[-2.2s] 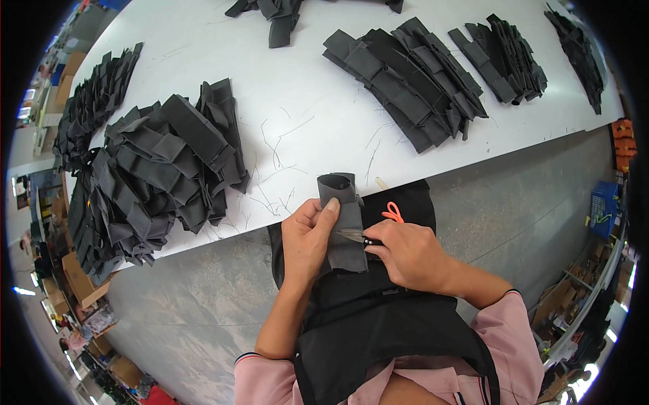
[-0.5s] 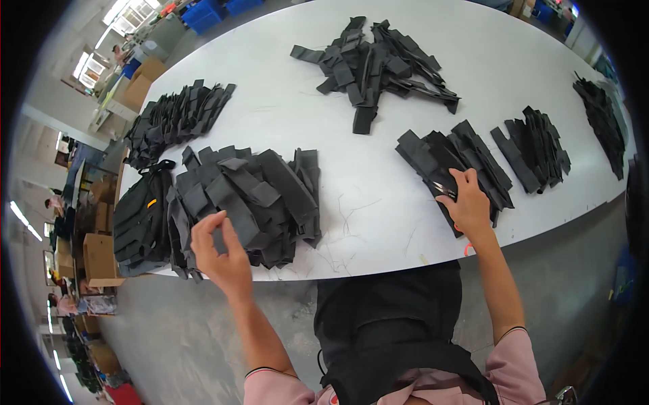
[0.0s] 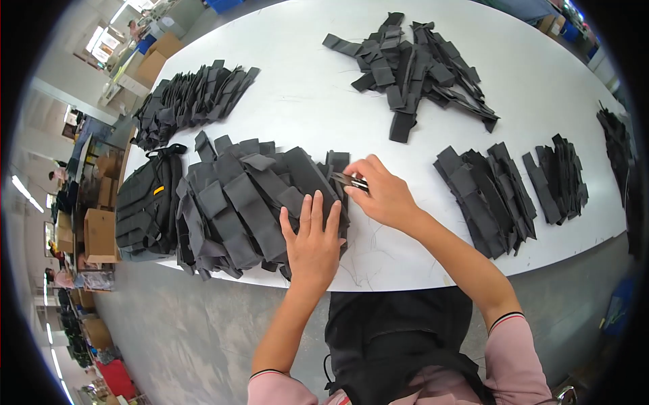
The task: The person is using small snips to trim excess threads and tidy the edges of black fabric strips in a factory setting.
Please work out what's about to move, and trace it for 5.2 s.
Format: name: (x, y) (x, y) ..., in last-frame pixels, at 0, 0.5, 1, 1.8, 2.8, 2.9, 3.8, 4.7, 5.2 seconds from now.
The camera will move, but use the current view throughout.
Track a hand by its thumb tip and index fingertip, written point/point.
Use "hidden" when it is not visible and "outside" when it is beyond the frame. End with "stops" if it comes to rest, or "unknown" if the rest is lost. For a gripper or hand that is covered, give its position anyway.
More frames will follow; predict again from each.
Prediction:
small thread snips with orange loop: (353, 182) (315, 175) (314, 174) (466, 201) (497, 198) (498, 198) (505, 177) (442, 248) (446, 237)
black fabric strip: hidden hidden hidden hidden (476, 170) (475, 175) (487, 153) (385, 229) (381, 234)
black fabric strip: hidden hidden hidden (449, 188) (450, 214) (446, 217) (481, 237) (481, 237) (461, 228)
left hand: (342, 243)/(338, 203) (339, 232)/(332, 208) (338, 232)/(332, 207) outside/(387, 403) outside outside outside (389, 218)/(391, 216) (370, 226)/(389, 221)
right hand: (353, 187)/(352, 175) (316, 178)/(318, 173) (316, 177)/(316, 173) (465, 203)/(464, 199) (480, 207)/(490, 180) (482, 210)/(492, 183) (485, 188)/(493, 164) (440, 254)/(443, 240) (444, 242)/(446, 229)

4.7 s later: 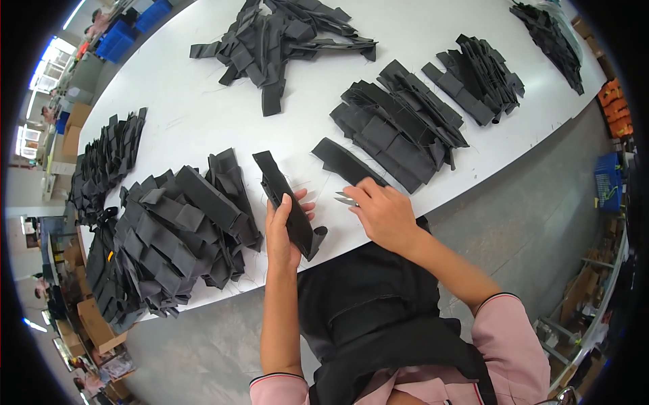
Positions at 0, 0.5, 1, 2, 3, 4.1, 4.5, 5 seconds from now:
small thread snips with orange loop: (354, 201) (352, 188) (335, 193) (333, 212) (325, 210) (344, 260) (349, 256) (348, 264)
black fabric strip: (289, 206) (284, 213) (284, 218) hidden (318, 227) (327, 279) stops
black fabric strip: (352, 169) (340, 175) (353, 181) (350, 187) stops
left hand: (285, 195)/(292, 190) (268, 210)/(289, 196) (268, 217)/(291, 202) unknown
right hand: (356, 207)/(350, 192) (354, 194)/(348, 180) (343, 203)/(334, 196) (344, 213)/(332, 208) (339, 223)/(325, 198) (350, 266)/(340, 250) (351, 262)/(343, 251) (358, 264)/(344, 260)

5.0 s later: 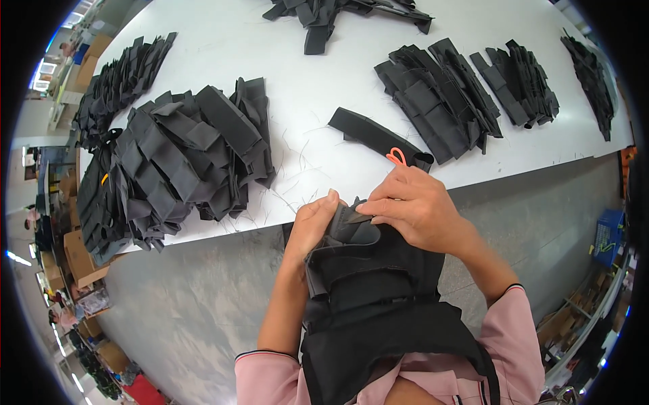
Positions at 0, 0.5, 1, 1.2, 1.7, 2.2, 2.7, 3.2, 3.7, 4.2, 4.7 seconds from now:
small thread snips with orange loop: (369, 215) (364, 224) (371, 221) (365, 226) (387, 228) (375, 200) (362, 216) (374, 210) (361, 227) (355, 240) (357, 241)
black fabric strip: (343, 231) (345, 238) (348, 238) (346, 237) (344, 200) (338, 190) (322, 183) (322, 185) (315, 181) stops
left hand: (332, 189)/(346, 210) (338, 192)/(352, 213) (344, 193)/(354, 215) (342, 193)/(353, 216) (332, 193)/(334, 186) (348, 225)/(334, 195) (342, 215)/(322, 189) (342, 212)/(328, 189) (293, 182)/(327, 172) (291, 186)/(327, 171) (293, 188)/(324, 173)
right hand: (379, 217)/(367, 209) (373, 226)/(359, 219) (379, 225)/(367, 217) (374, 227)/(359, 220) (377, 230)/(369, 209) (368, 209)/(360, 199) (370, 229)/(363, 205) (376, 219)/(372, 199) (356, 234)/(357, 217) (359, 246)/(354, 230) (365, 246)/(359, 232)

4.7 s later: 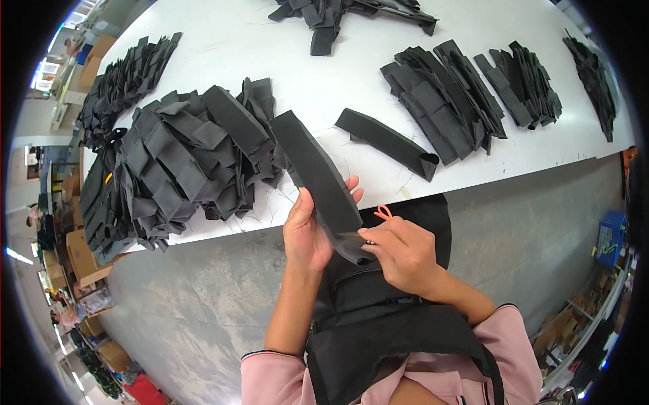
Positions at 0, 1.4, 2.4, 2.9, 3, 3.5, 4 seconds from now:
small thread snips with orange loop: (363, 240) (389, 219) (371, 225) (348, 241) (350, 240) (350, 241) (373, 235)
black fabric strip: (320, 184) (319, 184) (323, 199) (332, 203) (334, 202) (334, 203) (339, 208)
left hand: (299, 188)/(331, 173) (303, 200)/(323, 182) (315, 208)/(326, 215) (330, 216)/(335, 229) (331, 215)/(334, 230) (334, 216)/(339, 225) (320, 207)/(341, 182)
right hand: (371, 246)/(366, 231) (385, 228)/(386, 211) (366, 235)/(365, 217) (344, 250)/(345, 230) (345, 249)/(347, 230) (348, 247)/(346, 234) (347, 245)/(343, 228)

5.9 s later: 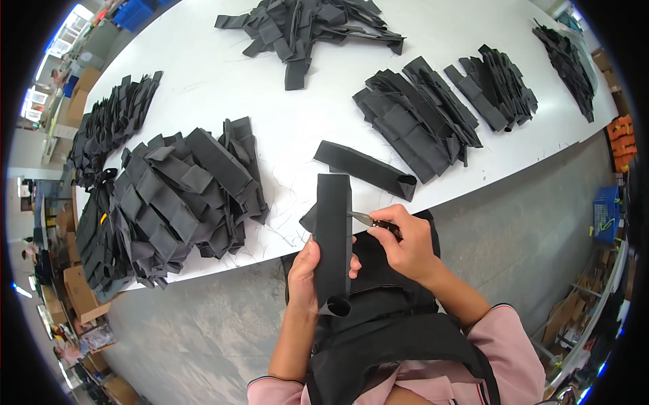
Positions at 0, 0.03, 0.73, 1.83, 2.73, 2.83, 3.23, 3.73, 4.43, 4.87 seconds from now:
small thread snips with orange loop: (376, 223) (375, 223) (360, 225) (360, 217) (368, 215) (369, 215) stops
black fabric strip: (334, 243) (334, 242) hidden (335, 266) (333, 274) stops
right hand: (369, 230)/(372, 217) (369, 230)/(372, 218) (357, 234)/(357, 219) (358, 220)/(354, 202) (375, 222)/(364, 204) (376, 221)/(366, 203) (374, 224)/(366, 205) (376, 229)/(373, 212) (373, 228)/(367, 216) (376, 225)/(369, 217)

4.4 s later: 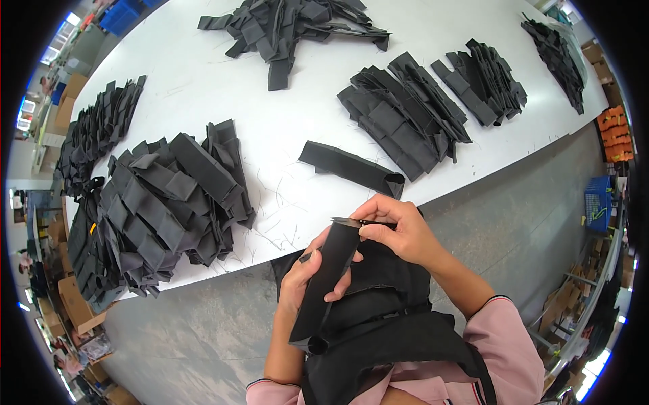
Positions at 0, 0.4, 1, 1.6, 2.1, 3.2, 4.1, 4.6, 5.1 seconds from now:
small thread snips with orange loop: (360, 223) (361, 220) (365, 221) (338, 195) (346, 238) (340, 241) (354, 239) (346, 238) (353, 233)
black fabric strip: (324, 285) (326, 280) (319, 238) (326, 255) stops
left hand: (312, 248)/(343, 223) (322, 253)/(340, 226) (336, 245)/(321, 230) (330, 251)/(341, 238) (329, 244)/(330, 238) (337, 252)/(335, 237) (321, 247)/(328, 239) (318, 247)/(331, 238) (324, 247)/(331, 227)
right hand: (362, 230)/(355, 218) (365, 227)/(358, 219) (365, 227)/(361, 216) (325, 214)/(325, 209) (355, 241)/(347, 228) (350, 243)/(340, 230) (357, 246)/(353, 228) (347, 246)/(341, 233) (351, 241)/(348, 233)

